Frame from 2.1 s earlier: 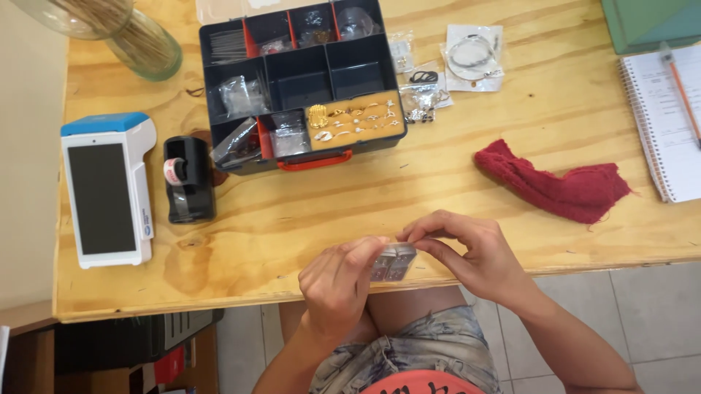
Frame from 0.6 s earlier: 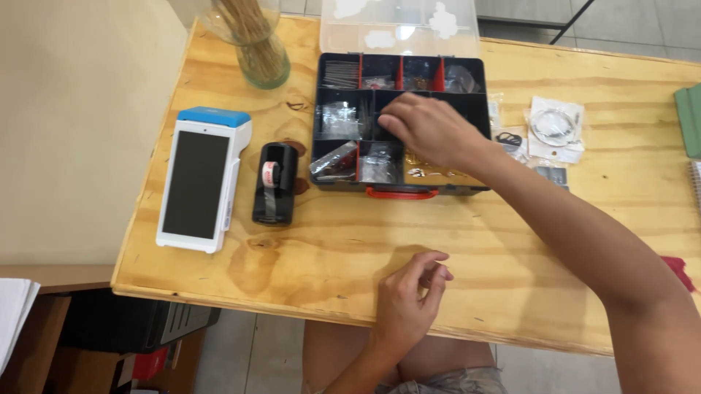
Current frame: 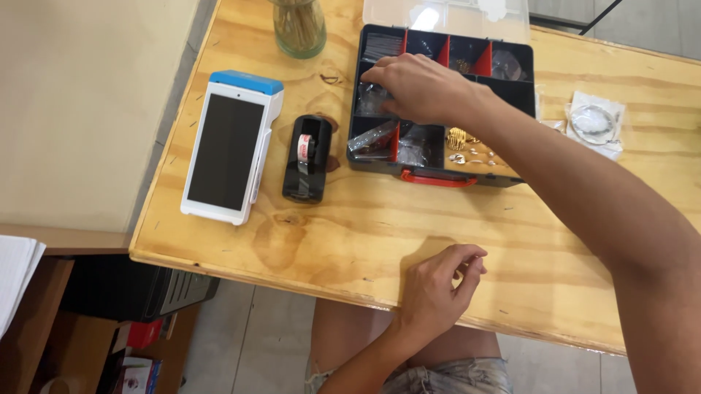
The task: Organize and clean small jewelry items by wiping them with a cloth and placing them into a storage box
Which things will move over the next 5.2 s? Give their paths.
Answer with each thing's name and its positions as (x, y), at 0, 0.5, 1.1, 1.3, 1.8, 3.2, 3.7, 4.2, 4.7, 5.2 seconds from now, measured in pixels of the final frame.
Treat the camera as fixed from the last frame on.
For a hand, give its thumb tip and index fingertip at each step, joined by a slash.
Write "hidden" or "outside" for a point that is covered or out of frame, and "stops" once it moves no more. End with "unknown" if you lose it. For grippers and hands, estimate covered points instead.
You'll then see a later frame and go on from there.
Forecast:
small clear plastic earring bag: (372, 138) (380, 125) (472, 220) (491, 226) (477, 235) (439, 215) (450, 211) (439, 199) (425, 194) (427, 202)
dark red cherry bead: hidden hidden (448, 235) (467, 230) (456, 235) (482, 191) (490, 217) (492, 197) (484, 208) (477, 238)
thin gold earring stem: hidden hidden hidden hidden (506, 235) (502, 196) (516, 214) (510, 208) (505, 202) (503, 229)
left hand: (478, 261)/(482, 255) (478, 264)/(481, 258) (466, 242)/(453, 224) (474, 240)/(465, 219) (454, 240)/(451, 219) (431, 221)/(413, 203) (482, 242)/(481, 217) (488, 242)/(467, 215) (489, 239)/(457, 199) (485, 245)/(484, 222)
right hand: (379, 110)/(363, 75) (382, 129)/(383, 120) (477, 233)/(476, 211) (498, 239)/(487, 225) (526, 229)/(491, 223) (507, 197)/(513, 193) (519, 212)/(520, 209) (504, 193)/(507, 192) (498, 200)/(503, 198) (485, 230)/(490, 224)

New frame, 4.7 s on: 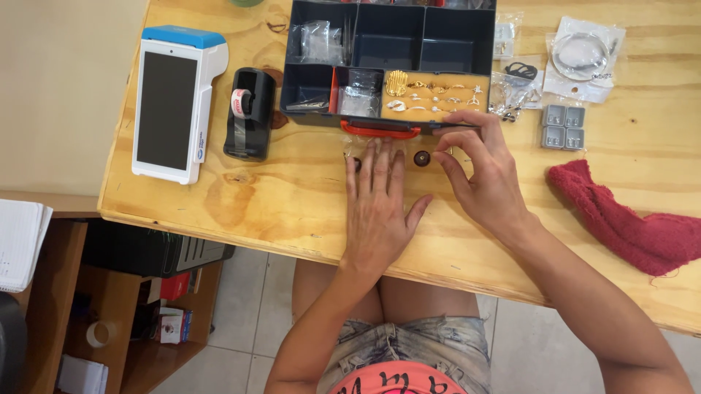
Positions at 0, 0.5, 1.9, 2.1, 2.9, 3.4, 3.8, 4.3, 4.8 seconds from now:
dark red cherry bead: (422, 159) (414, 191) (411, 205) (409, 204) (426, 164) (432, 159) (425, 186) (421, 191) (419, 192)
thin gold earring stem: (444, 152) (440, 180) (387, 215) (383, 216) (359, 199) (359, 190) (369, 192) (382, 194) (395, 196)
left hand: (433, 193)/(401, 152) (421, 199)/(415, 173) (394, 200)/(401, 199) (394, 199)/(399, 197) (371, 188)/(374, 185) (375, 184)/(380, 184) (423, 210)/(418, 210) (421, 212)/(417, 195) (386, 198)/(385, 194)
right hand: (438, 150)/(441, 147) (425, 182)/(429, 176) (405, 212)/(417, 201) (402, 213)/(418, 197) (418, 170)/(429, 150) (432, 170)/(432, 151) (428, 203)/(424, 193) (432, 198)/(431, 194) (576, 206)/(597, 178)

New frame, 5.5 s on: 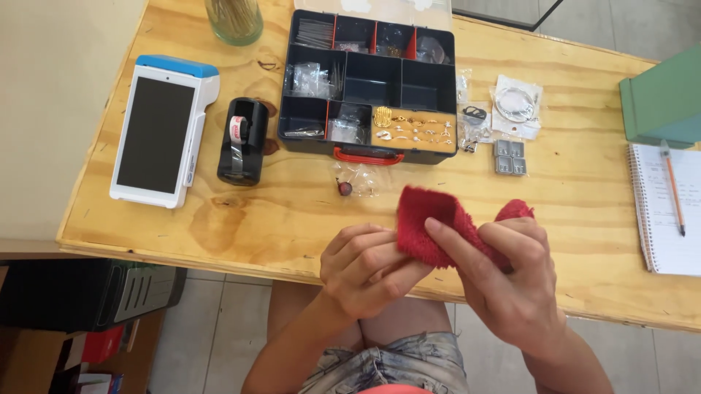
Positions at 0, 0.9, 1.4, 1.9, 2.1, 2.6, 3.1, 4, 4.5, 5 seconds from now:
dark red cherry bead: (406, 210) (406, 210) (406, 210) (409, 208) (432, 206) hidden hidden hidden hidden hidden
thin gold earring stem: hidden (386, 190) hidden hidden hidden hidden hidden hidden (448, 204) (448, 204)
red cloth: (449, 230) (488, 202) (497, 207) (496, 207) (510, 218) (483, 228) (462, 244) (465, 250) (466, 267) (445, 286)
left hand: (426, 256)/(428, 261) (388, 197)/(387, 195) (401, 188)/(402, 186) (413, 216)/(407, 203) (433, 217)/(430, 194) (479, 251)/(477, 219) (475, 260)/(475, 245) (491, 336)/(500, 313) (472, 276)/(496, 262) (478, 317)/(450, 305)
right hand: (461, 243)/(441, 225) (486, 191)/(485, 178) (483, 191)/(484, 178) (480, 213)/(503, 186) (523, 208)/(525, 191) (492, 264)/(508, 229) (508, 266)/(465, 217) (533, 230)/(465, 233) (528, 252)/(465, 260) (459, 320)/(458, 306)

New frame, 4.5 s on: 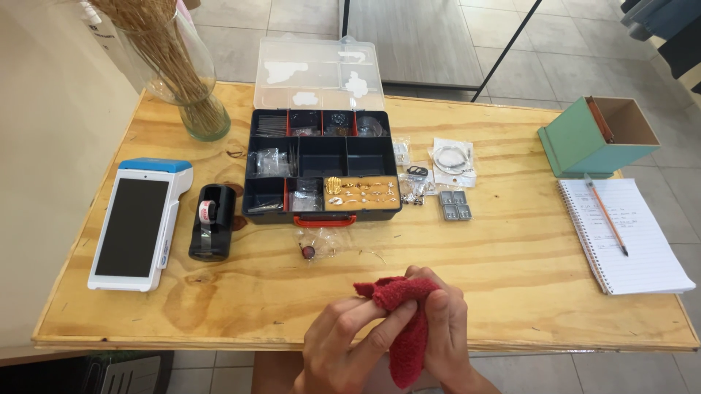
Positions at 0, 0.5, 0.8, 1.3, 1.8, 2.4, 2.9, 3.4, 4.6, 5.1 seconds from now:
red cloth: (405, 312) (391, 337) (391, 323) (390, 319) (411, 312) (404, 308) (388, 314) (387, 321) (401, 318) (403, 312)
left hand: (396, 319)/(412, 303) (400, 356)/(382, 349) (394, 347)/(384, 343) (399, 328)/(392, 328) (400, 335)/(399, 324) (386, 317)/(396, 298) (377, 336)/(384, 300) (389, 336)/(392, 306) (399, 316)/(396, 308) (382, 322)/(386, 297)
right hand: (442, 290)/(403, 306) (406, 365)/(403, 351) (426, 371)/(408, 341) (420, 358)/(403, 331) (416, 345)/(411, 325) (418, 299)/(404, 299) (400, 338)/(403, 306) (398, 335)/(399, 314) (424, 329)/(409, 310) (409, 323)/(407, 310)

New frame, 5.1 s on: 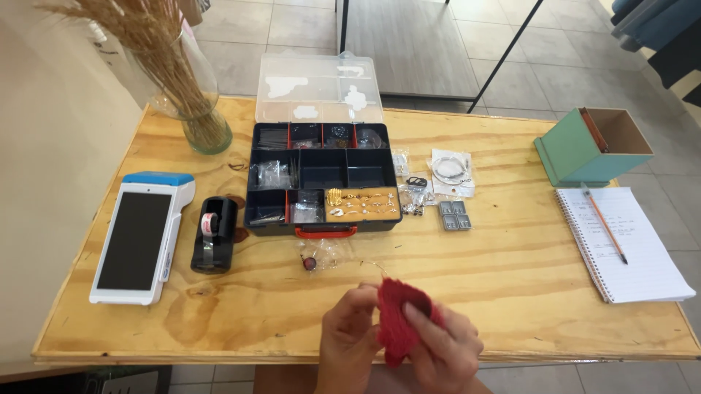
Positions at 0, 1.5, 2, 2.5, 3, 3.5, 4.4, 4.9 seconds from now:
dark red cherry bead: hidden (301, 256) (318, 262) (316, 281) (352, 276) stops
thin gold earring stem: (373, 265) (373, 265) (359, 265) (392, 238) (375, 258) (354, 265) stops
red cloth: (401, 317) (455, 247) (429, 253) stops
left hand: (381, 329)/(385, 304) (295, 262)/(298, 250) (313, 268)/(318, 253) (306, 287)/(319, 271) (352, 283)/(349, 269) stops
right hand: (408, 330)/(406, 316) (454, 259)/(460, 232) (360, 270)/(360, 260) (386, 226)/(390, 224) (386, 256)/(391, 271) (369, 271)/(376, 270) (367, 274)/(370, 270) (362, 269)/(367, 274)

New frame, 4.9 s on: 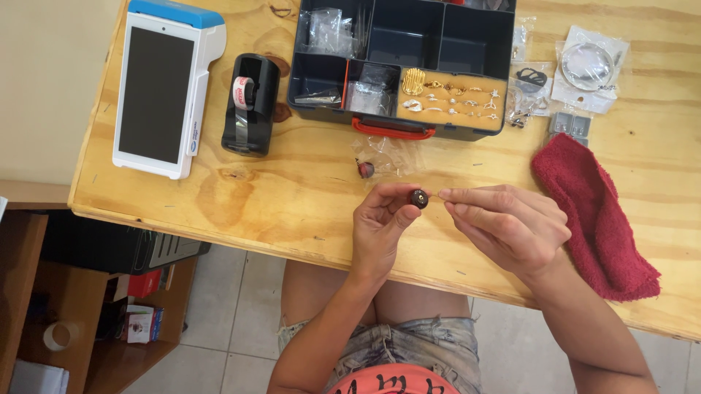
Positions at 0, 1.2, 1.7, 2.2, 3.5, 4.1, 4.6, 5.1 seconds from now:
dark red cherry bead: (418, 198) (418, 191) (417, 221) (416, 234) (431, 255) stops
thin gold earring stem: (434, 196) (441, 197) (448, 234) hidden (473, 275) (467, 274) (461, 280) (453, 280)
left hand: (417, 207)/(414, 187) (416, 206)/(411, 179) (424, 238)/(401, 205) (409, 252)/(408, 212) (434, 272)/(424, 234) (436, 274)/(424, 236) (438, 273)/(423, 239) (440, 263)/(425, 236)
right hand: (448, 203)/(453, 212) (456, 207)/(465, 209) (465, 256)/(491, 260) (596, 284)/(573, 249) (504, 318)/(511, 298) (500, 313)/(497, 295) (500, 324)/(491, 299) (485, 339)/(483, 310)

